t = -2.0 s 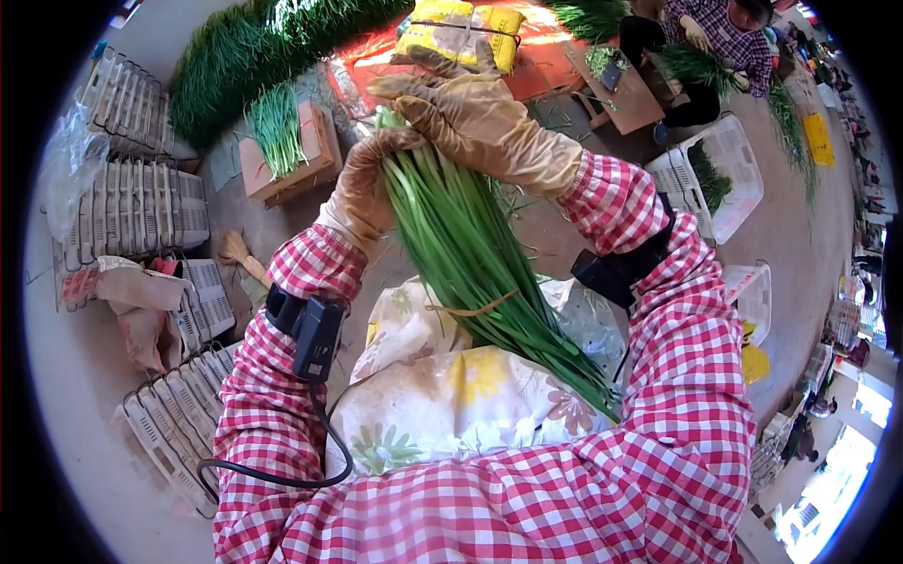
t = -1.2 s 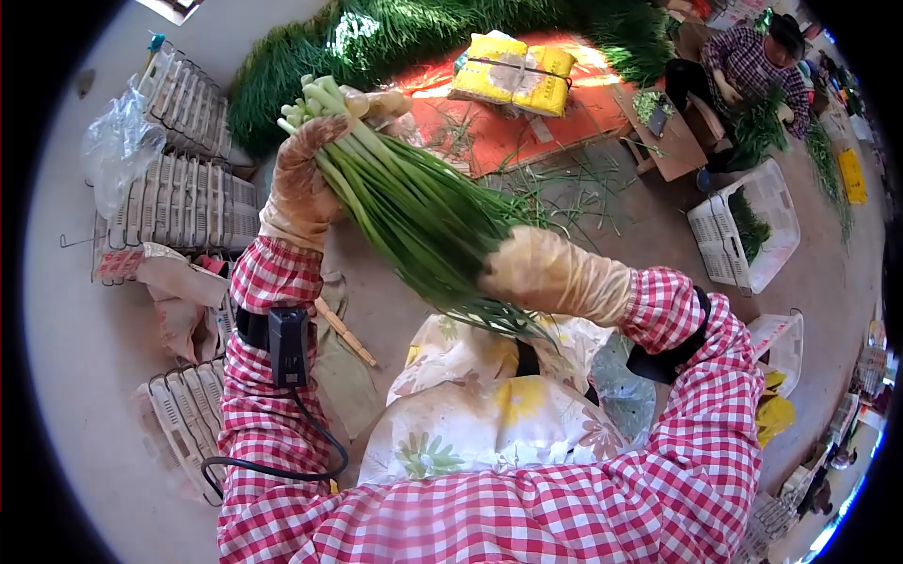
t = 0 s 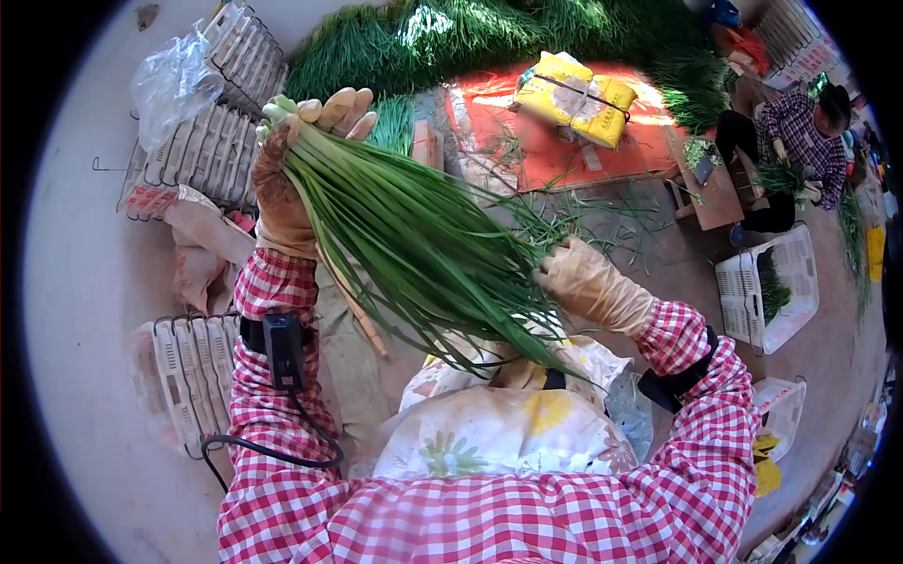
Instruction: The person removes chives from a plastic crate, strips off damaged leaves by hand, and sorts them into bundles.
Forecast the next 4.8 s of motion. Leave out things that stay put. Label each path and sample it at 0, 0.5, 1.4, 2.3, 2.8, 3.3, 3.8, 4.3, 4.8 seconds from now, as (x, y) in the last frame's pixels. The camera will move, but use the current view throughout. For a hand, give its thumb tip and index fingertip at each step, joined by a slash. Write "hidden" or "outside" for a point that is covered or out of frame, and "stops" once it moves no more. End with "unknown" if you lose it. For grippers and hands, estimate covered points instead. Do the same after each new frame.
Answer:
bunch of green chives: (402, 228) (416, 205) (408, 209) (412, 227) (414, 213) (440, 227) (442, 232) (403, 235) (380, 232)
left hand: (282, 125)/(314, 106) (331, 134)/(364, 103) (298, 137)/(321, 109) (287, 197)/(295, 172) (294, 210)/(309, 176) (358, 254)/(367, 215) (360, 265)/(378, 221) (236, 213)/(253, 188) (240, 193)/(257, 177)
right hand: (555, 283)/(551, 279) (482, 254)/(472, 220) (497, 261)/(498, 252) (485, 263)/(474, 255) (479, 235)/(456, 216) (472, 232)/(467, 240) (466, 240)/(458, 245) (579, 231)/(576, 236) (605, 238)/(606, 233)

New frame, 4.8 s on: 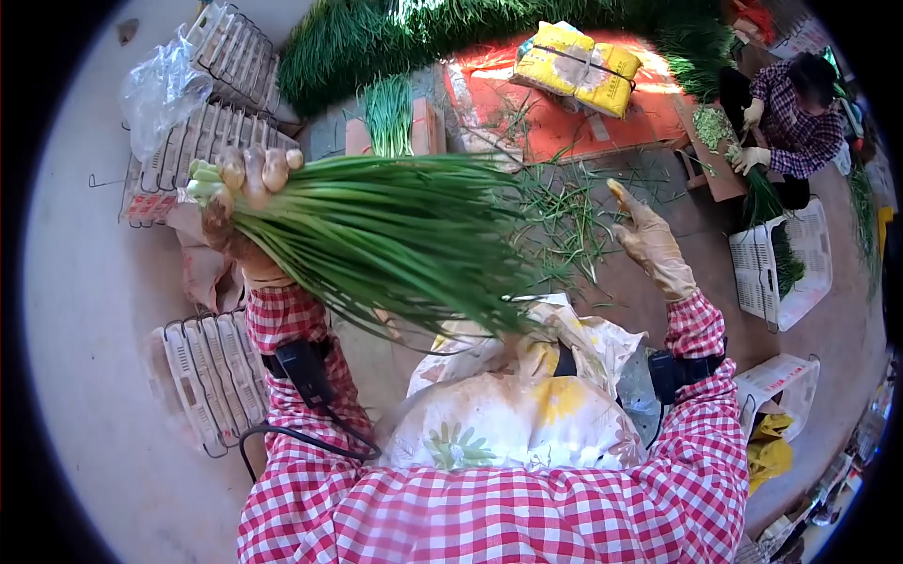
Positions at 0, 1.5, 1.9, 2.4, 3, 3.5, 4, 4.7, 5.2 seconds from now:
bunch of green chives: (364, 228) (424, 195) (424, 191) (409, 208) (421, 227) (461, 213) (490, 215) (482, 228) (458, 249)
left hand: (214, 207)/(230, 187) (322, 119)/(328, 124) (285, 148)/(296, 136) (255, 171)/(262, 163) (518, 301)/(522, 293) (539, 330)/(536, 322) (558, 323)/(554, 318) (560, 335)/(562, 329) (522, 329)/(524, 318)
right hand: (614, 214)/(615, 209) (532, 208)/(543, 175) (421, 332)/(416, 246) (627, 241)/(632, 222) (589, 232)/(589, 227) (480, 243)/(487, 247) (519, 218)/(515, 228) (505, 256)/(504, 236) (536, 241)/(547, 225)

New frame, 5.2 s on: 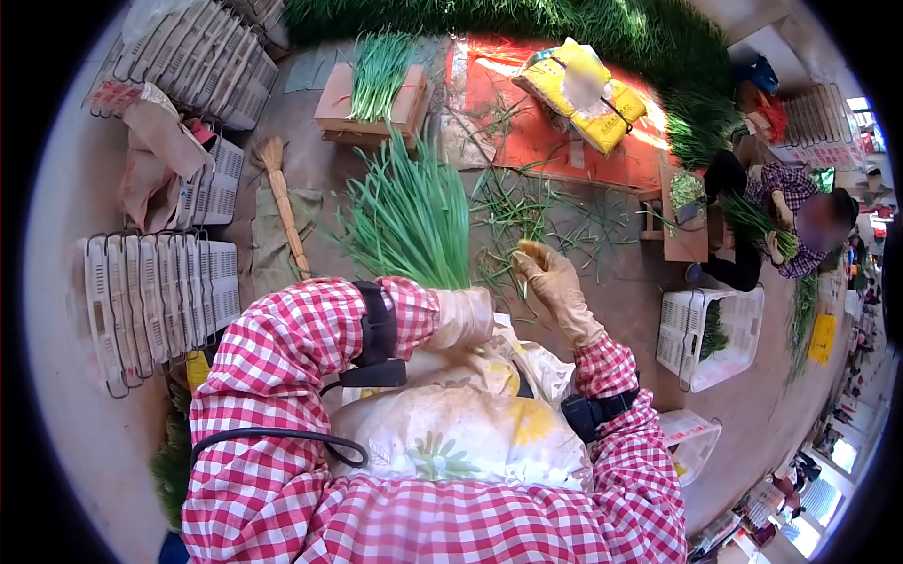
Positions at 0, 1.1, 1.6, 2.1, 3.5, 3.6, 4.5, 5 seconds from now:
bunch of green chives: (420, 240) (446, 252) (467, 263) (494, 269) (421, 179) (425, 157) (385, 167) (387, 164)
left hand: (465, 339)/(468, 328) (470, 369)/(478, 348) (452, 362)/(469, 343) (463, 340)/(482, 329) (243, 36)/(278, 13) (246, 34)/(279, 9) (211, 74)/(226, 35) (207, 69)/(222, 27)
right hand: (510, 260)/(521, 245) (491, 273)/(488, 259) (498, 238)/(498, 230) (531, 237)/(531, 233) (536, 291)/(518, 255) (441, 337)/(443, 227) (487, 247)/(479, 209) (470, 214)/(447, 211)

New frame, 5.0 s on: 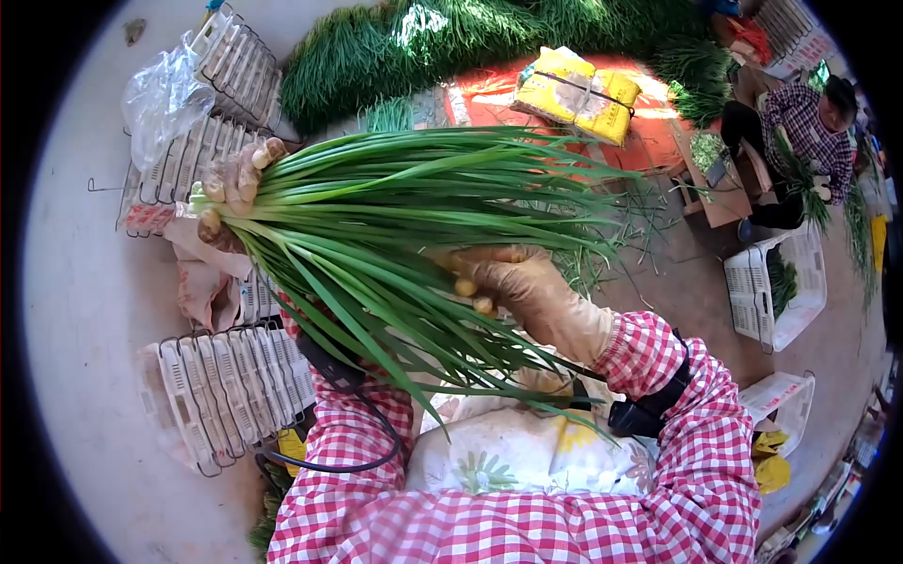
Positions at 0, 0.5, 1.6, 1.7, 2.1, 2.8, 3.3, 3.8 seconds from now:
bunch of green chives: (395, 237) (376, 250) hidden hidden (494, 189) (578, 247) (668, 239) (693, 279)
left hand: (225, 204)/(222, 170) (224, 194)/(222, 158) (632, 442)/(637, 433) (629, 432)/(635, 421) (554, 309)/(568, 295) (697, 322)/(701, 296) (816, 277)/(809, 262) (411, 143)/(415, 141)
right hand: (464, 261)/(448, 263) (633, 270)/(622, 286) (661, 382)/(679, 293) (560, 394)/(567, 320) (677, 314)/(678, 264) (611, 333)/(633, 268) (706, 300)/(729, 266) (690, 292)/(698, 266)

